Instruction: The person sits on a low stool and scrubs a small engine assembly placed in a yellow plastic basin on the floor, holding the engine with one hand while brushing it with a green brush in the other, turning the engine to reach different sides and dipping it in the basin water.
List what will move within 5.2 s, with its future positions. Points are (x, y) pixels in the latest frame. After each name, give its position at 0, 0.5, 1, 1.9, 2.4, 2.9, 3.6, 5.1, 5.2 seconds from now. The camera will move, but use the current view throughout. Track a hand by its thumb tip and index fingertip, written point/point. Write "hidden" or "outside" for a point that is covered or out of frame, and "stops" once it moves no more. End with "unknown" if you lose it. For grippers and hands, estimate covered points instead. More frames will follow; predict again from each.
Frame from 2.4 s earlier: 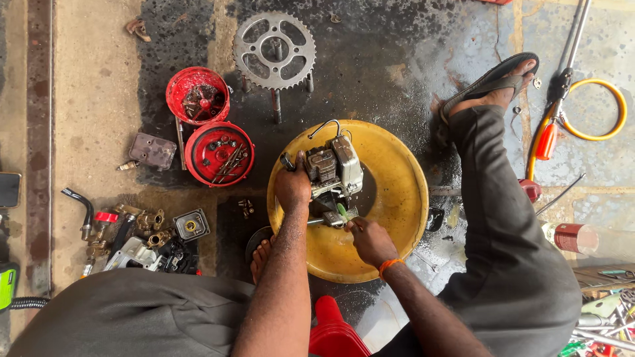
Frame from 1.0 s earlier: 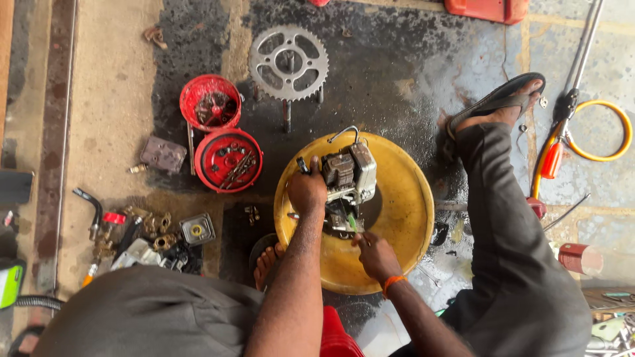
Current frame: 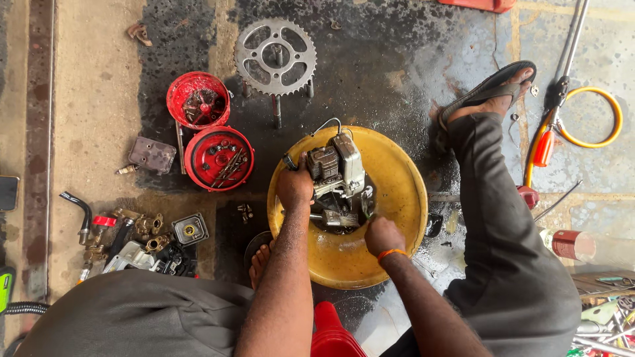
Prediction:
small metal engine assembly: (333, 176) (344, 177) (342, 183) (354, 169) (357, 176) (359, 179) (352, 178) (367, 178) (370, 177)
green toothbrush: (366, 208) (347, 207) (350, 201) (391, 328) (407, 250) (375, 244) (385, 239) stops
thin metal scraping tool: hidden hidden hidden hidden hidden hidden (325, 236) (381, 209) (375, 214)
left hand: (305, 154)/(303, 174) (317, 149)/(307, 171) (319, 151)/(312, 167) (324, 152)/(324, 166) (326, 159)/(330, 178) (335, 154)/(327, 180) (327, 157)/(321, 189) (340, 160)/(333, 173) (340, 160)/(332, 175)
right hand: (370, 220)/(372, 224) (363, 211)/(366, 211) (370, 207)/(376, 208) (432, 252)/(430, 243) (413, 212)/(413, 225) (379, 226)/(379, 220) (332, 240)/(332, 223) (374, 217)/(373, 203) (374, 217)/(373, 204)

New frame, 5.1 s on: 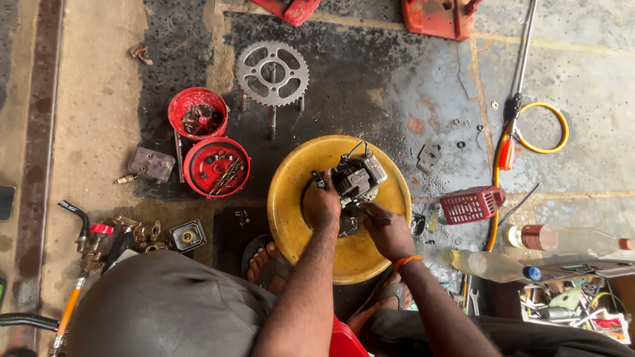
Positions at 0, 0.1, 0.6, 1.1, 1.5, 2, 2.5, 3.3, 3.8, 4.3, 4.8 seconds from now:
small metal engine assembly: (354, 184) (356, 183) (356, 180) (358, 181) (359, 181) (359, 180) (361, 179) (355, 179) (333, 184) (333, 170) (325, 176)
green toothbrush: (378, 218) (378, 218) (378, 218) (378, 218) (378, 218) (378, 218) (378, 218) (378, 218) (361, 210) (386, 240) (390, 218)
left hand: (329, 168)/(322, 181) (329, 168)/(321, 183) (330, 167)/(320, 182) (330, 167)/(318, 182) (331, 168)/(319, 178) (332, 167)/(321, 180) (334, 172)/(322, 184) (329, 170)/(319, 181) (307, 169)/(311, 189) (304, 168)/(311, 188) (324, 177)/(319, 184)
right hand: (362, 220)/(360, 207) (362, 220)/(360, 208) (365, 218)/(363, 205) (365, 218)/(365, 208) (367, 221)/(366, 210) (367, 221)/(365, 209) (368, 225)/(365, 214) (357, 250)/(349, 234) (359, 226)/(357, 223) (382, 241)/(371, 248) (385, 226)/(386, 229)

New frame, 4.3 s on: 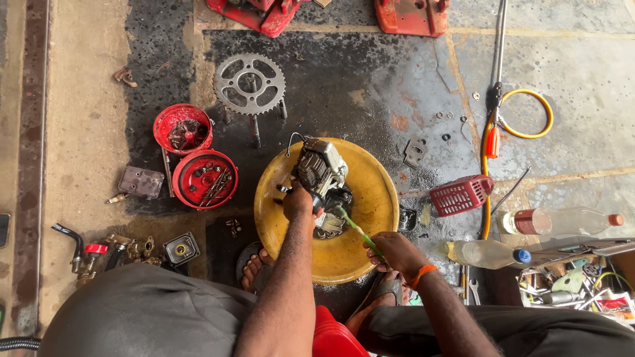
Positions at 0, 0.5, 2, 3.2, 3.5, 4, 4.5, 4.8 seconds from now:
small metal engine assembly: (320, 174) (313, 180) (336, 184) (340, 187) (341, 187) (335, 188) (332, 187) (330, 191)
green toothbrush: (361, 233) (362, 210) (296, 217) (299, 221) (303, 220) (344, 214) (347, 224) (349, 231)
left hand: (291, 174)/(301, 193) (311, 181)/(308, 188) (300, 190)/(316, 190) (300, 194)/(315, 197) (300, 189)/(314, 197) (309, 190)/(318, 195) (309, 191)/(317, 199) (309, 191)/(329, 199)
right hand: (375, 240)/(365, 247) (375, 224)/(378, 227) (343, 220)/(346, 219) (348, 223)/(349, 218) (353, 222)/(352, 214) (368, 221)/(368, 218) (360, 227)/(362, 228) (363, 231)/(365, 226)

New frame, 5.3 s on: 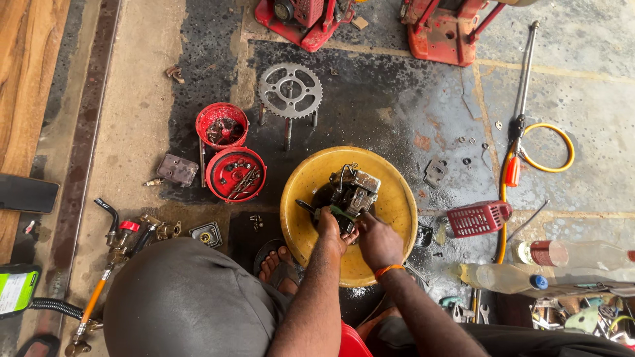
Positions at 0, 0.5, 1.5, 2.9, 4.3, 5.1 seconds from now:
small metal engine assembly: (352, 195) (359, 192) (356, 188) (353, 200) (360, 193) (361, 185)
green toothbrush: (345, 215) (359, 218) (356, 212) (356, 224) (362, 223) (352, 215)
right hand: (361, 226)/(362, 222) (369, 227)/(371, 226) (365, 223)/(368, 224) (372, 228)/(376, 224) (366, 230)/(369, 230) (354, 234)/(358, 240)

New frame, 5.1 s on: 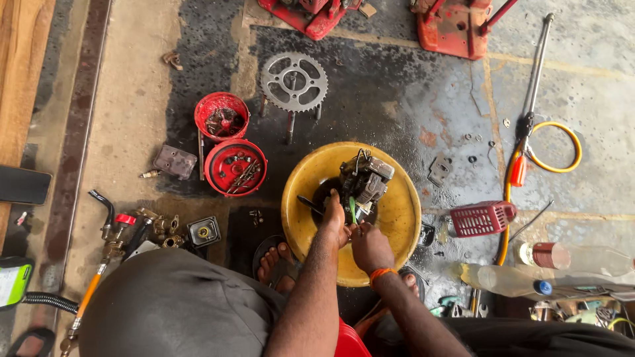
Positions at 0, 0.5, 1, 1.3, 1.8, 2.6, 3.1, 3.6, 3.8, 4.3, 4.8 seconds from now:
small metal engine assembly: (364, 180) (365, 183) (361, 188) (355, 199) (349, 197) (358, 196) (364, 202) (368, 204) stops
green toothbrush: (353, 211) (357, 214) (364, 238) (380, 228) (380, 229) (379, 200) (382, 188) (387, 189) (384, 200) (385, 204) (394, 196)
left hand: (332, 181)/(352, 193) (332, 180)/(358, 198) (336, 185)/(346, 196) (329, 194)/(327, 210) (317, 186)/(311, 199) (347, 168)/(340, 179) (364, 167)/(352, 173) (373, 170)/(362, 175) (374, 172)/(362, 177) (374, 174)/(363, 179) (370, 169)/(358, 173)
right hand: (356, 231)/(359, 236) (354, 230)/(358, 237) (373, 258)/(369, 251) (387, 245)/(386, 241) (386, 241)/(386, 240) (391, 204)/(398, 210) (393, 203)/(401, 212) (394, 206)/(405, 213) (395, 211)/(404, 216) (394, 214)/(404, 220) (400, 216)/(409, 220)

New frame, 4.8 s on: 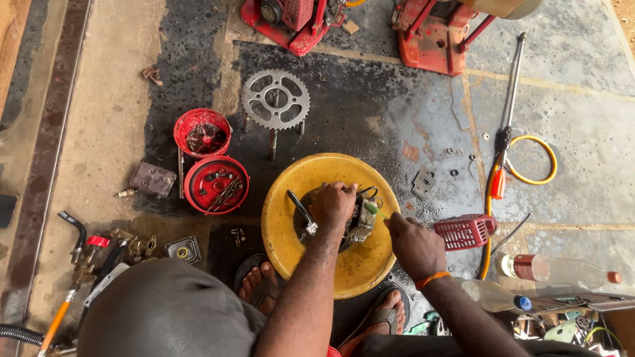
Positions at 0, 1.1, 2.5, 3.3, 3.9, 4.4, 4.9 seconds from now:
small metal engine assembly: (356, 216) (355, 212) (348, 215) (338, 217) stops
green toothbrush: (377, 211) (365, 231) (358, 233) (361, 228) (352, 213) (342, 219) (347, 210)
left hand: (354, 183)/(342, 188) (349, 183)/(339, 189) (348, 182)/(338, 188) (357, 198)/(324, 185) (352, 195)/(320, 185) (342, 183)/(319, 183) (344, 183)/(320, 183)
right hand: (383, 231)/(392, 236) (374, 238)/(386, 239) (377, 234)/(381, 238) (367, 247)/(363, 254) (353, 229)/(352, 237) (348, 227)/(346, 237) (354, 221)/(349, 230)

